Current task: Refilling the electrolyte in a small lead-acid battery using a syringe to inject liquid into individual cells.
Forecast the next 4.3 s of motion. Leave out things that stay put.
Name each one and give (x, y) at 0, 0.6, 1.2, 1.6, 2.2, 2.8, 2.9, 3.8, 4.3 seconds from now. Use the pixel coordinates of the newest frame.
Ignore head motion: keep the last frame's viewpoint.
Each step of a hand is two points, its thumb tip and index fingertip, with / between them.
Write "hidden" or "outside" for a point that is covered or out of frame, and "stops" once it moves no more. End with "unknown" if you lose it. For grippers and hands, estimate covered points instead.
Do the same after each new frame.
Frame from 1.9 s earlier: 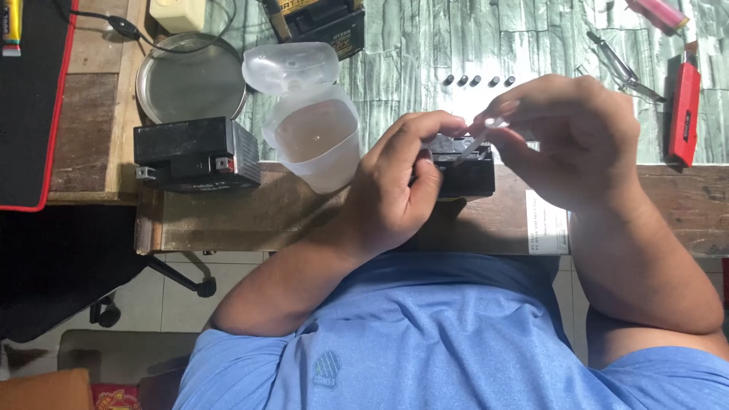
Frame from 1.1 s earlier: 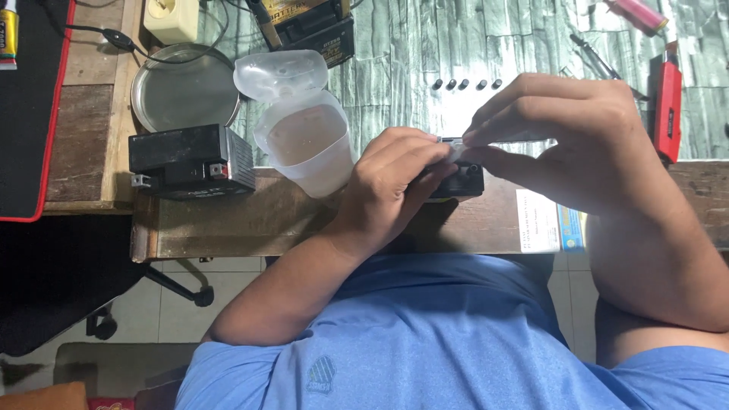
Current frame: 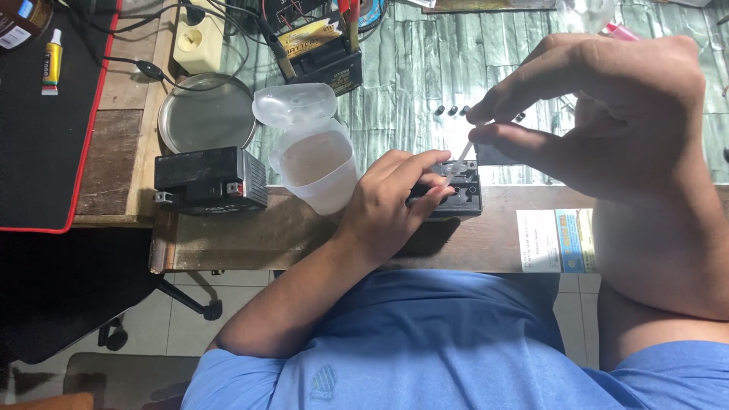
left hand: (451, 192)/(447, 156) (450, 187)/(440, 152) (448, 190)/(438, 150) (446, 191)/(439, 152) (459, 212)/(438, 147) (439, 189)/(437, 149) (439, 190)/(436, 148) (422, 197)/(425, 163) (428, 201)/(423, 164)
right hand: (456, 130)/(490, 112) (476, 175)/(445, 106) (490, 192)/(441, 133) (475, 182)/(432, 141) (479, 178)/(432, 138) (480, 177)/(432, 138) (479, 178)/(432, 138) (477, 178)/(436, 144) (476, 178)/(433, 147)

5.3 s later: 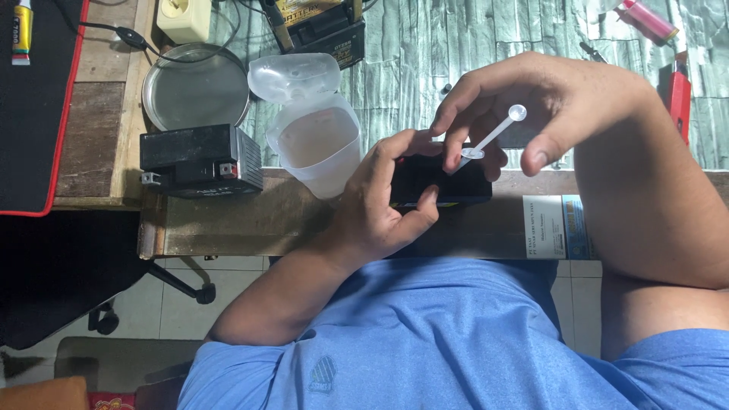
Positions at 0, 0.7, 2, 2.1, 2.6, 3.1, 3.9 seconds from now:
thin clear plastic syringe: (476, 150) (473, 150) (475, 151) (475, 149) (475, 150) (490, 139) (584, 32)
left hand: (434, 190)/(424, 137) (445, 209)/(431, 139) (443, 204)/(428, 140) (443, 203)/(425, 142) (443, 204)/(428, 137) (443, 207)/(432, 136) (429, 252)/(429, 247)
right hand: (530, 171)/(438, 132) (466, 199)/(458, 166) (459, 173)/(437, 129) (459, 169)/(439, 128) (457, 172)/(441, 133) (471, 161)/(445, 141) (556, 72)/(569, 25)

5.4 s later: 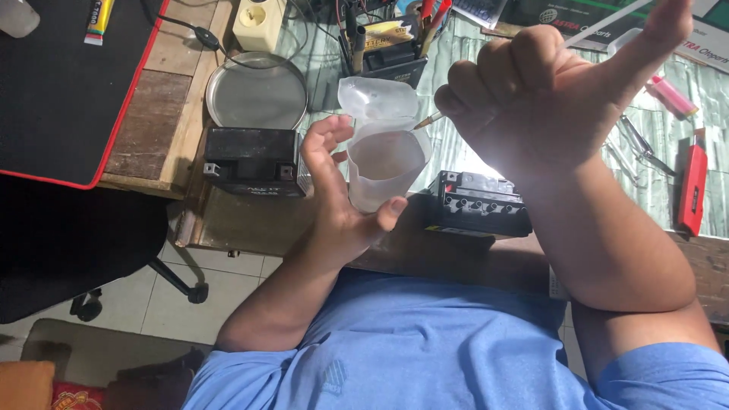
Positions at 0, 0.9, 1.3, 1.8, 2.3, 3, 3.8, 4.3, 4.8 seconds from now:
thin clear plastic syringe: (535, 59) (519, 76) (501, 88) (492, 93) (473, 101) (484, 101) (492, 96) (607, 67) (647, 134)
left hand: (400, 200)/(337, 122) (399, 210)/(341, 122) (411, 201)/(345, 126) (410, 200)/(346, 128) (411, 202)/(348, 129) (409, 202)/(348, 128) (390, 198)/(339, 129) (357, 207)/(300, 161) (446, 279)/(445, 283)
right hand: (685, 20)/(543, 95) (630, 17)/(525, 95) (583, 32)/(516, 104) (539, 46)/(496, 82) (501, 68)/(486, 70) (498, 80)/(488, 64) (509, 63)/(495, 56) (702, 47)/(684, 27) (686, 132)/(704, 116)

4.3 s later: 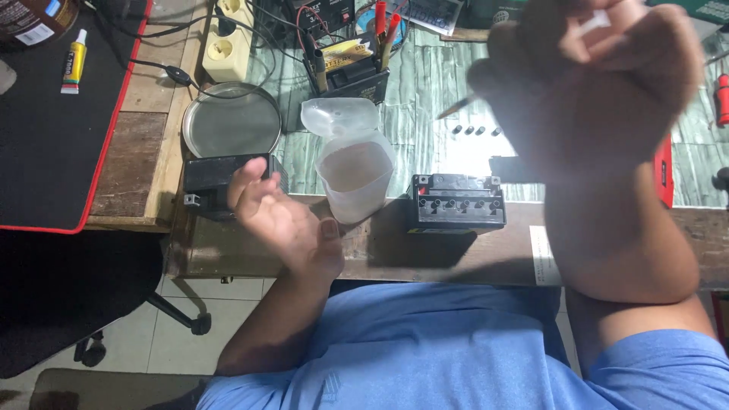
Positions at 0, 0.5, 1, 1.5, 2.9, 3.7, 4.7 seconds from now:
thin clear plastic syringe: (524, 66) (581, 120) (531, 172) (503, 186) (497, 190) (510, 186) (506, 183)
left hand: (326, 219)/(267, 183) (420, 278)/(417, 282) (459, 198)/(481, 179) (451, 197)/(472, 178) (489, 202)/(490, 196) (495, 204)/(495, 178) (491, 203)/(487, 179)
right hand: (602, 39)/(573, 26) (614, 114)/(626, 98) (555, 153)/(554, 152) (519, 175)/(516, 174) (508, 193)/(501, 179) (526, 180)/(554, 156) (507, 198)/(533, 128)

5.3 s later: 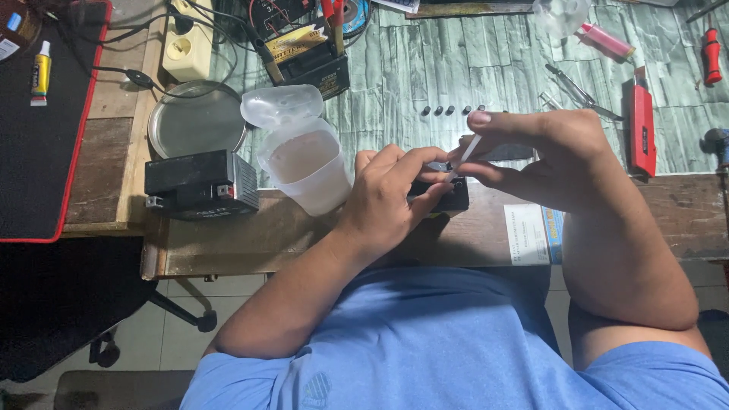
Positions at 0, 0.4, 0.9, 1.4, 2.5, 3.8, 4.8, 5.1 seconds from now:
thin clear plastic syringe: (458, 165) (451, 169) (463, 164) (465, 163) (455, 161) (487, 142) (435, 159) (441, 166)
left hand: (452, 185)/(448, 159) (450, 180)/(445, 158) (453, 181)/(450, 160) (454, 185)/(448, 161) (457, 183)/(454, 152) (401, 164)/(427, 131) (397, 177)/(429, 148) (437, 182)/(440, 160)
right hand: (463, 171)/(473, 116) (459, 169)/(461, 160) (491, 133)/(512, 126) (483, 126)/(507, 119) (461, 171)/(462, 159) (489, 148)/(569, 87) (442, 173)/(448, 162) (444, 168)/(455, 160)

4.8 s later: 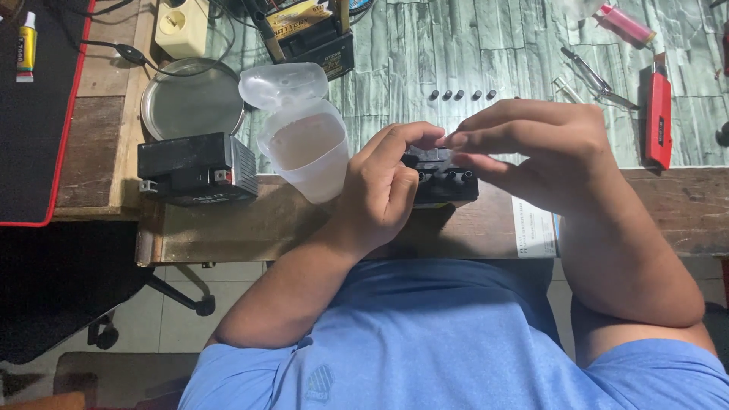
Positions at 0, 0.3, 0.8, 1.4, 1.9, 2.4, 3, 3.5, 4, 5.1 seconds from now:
thin clear plastic syringe: (445, 147) (452, 154) (454, 150) (460, 142) (463, 140) (462, 141) (460, 143) (457, 146) stops
left hand: (404, 165)/(439, 135) (446, 171)/(450, 148) (455, 171)/(460, 147) (452, 166)/(456, 153) (453, 166)/(457, 150) (453, 167)/(450, 158) (452, 170)/(439, 127) (450, 171)/(439, 118) (455, 190)/(433, 127) (452, 188)/(432, 124)
right hand: (452, 162)/(459, 150) (455, 157)/(467, 148) (455, 166)/(462, 152) (473, 116)/(498, 84) (471, 136)/(472, 94) (468, 144)/(454, 97) (483, 158)/(452, 84) (459, 160)/(446, 94) (456, 164)/(447, 99) (464, 167)/(439, 106)

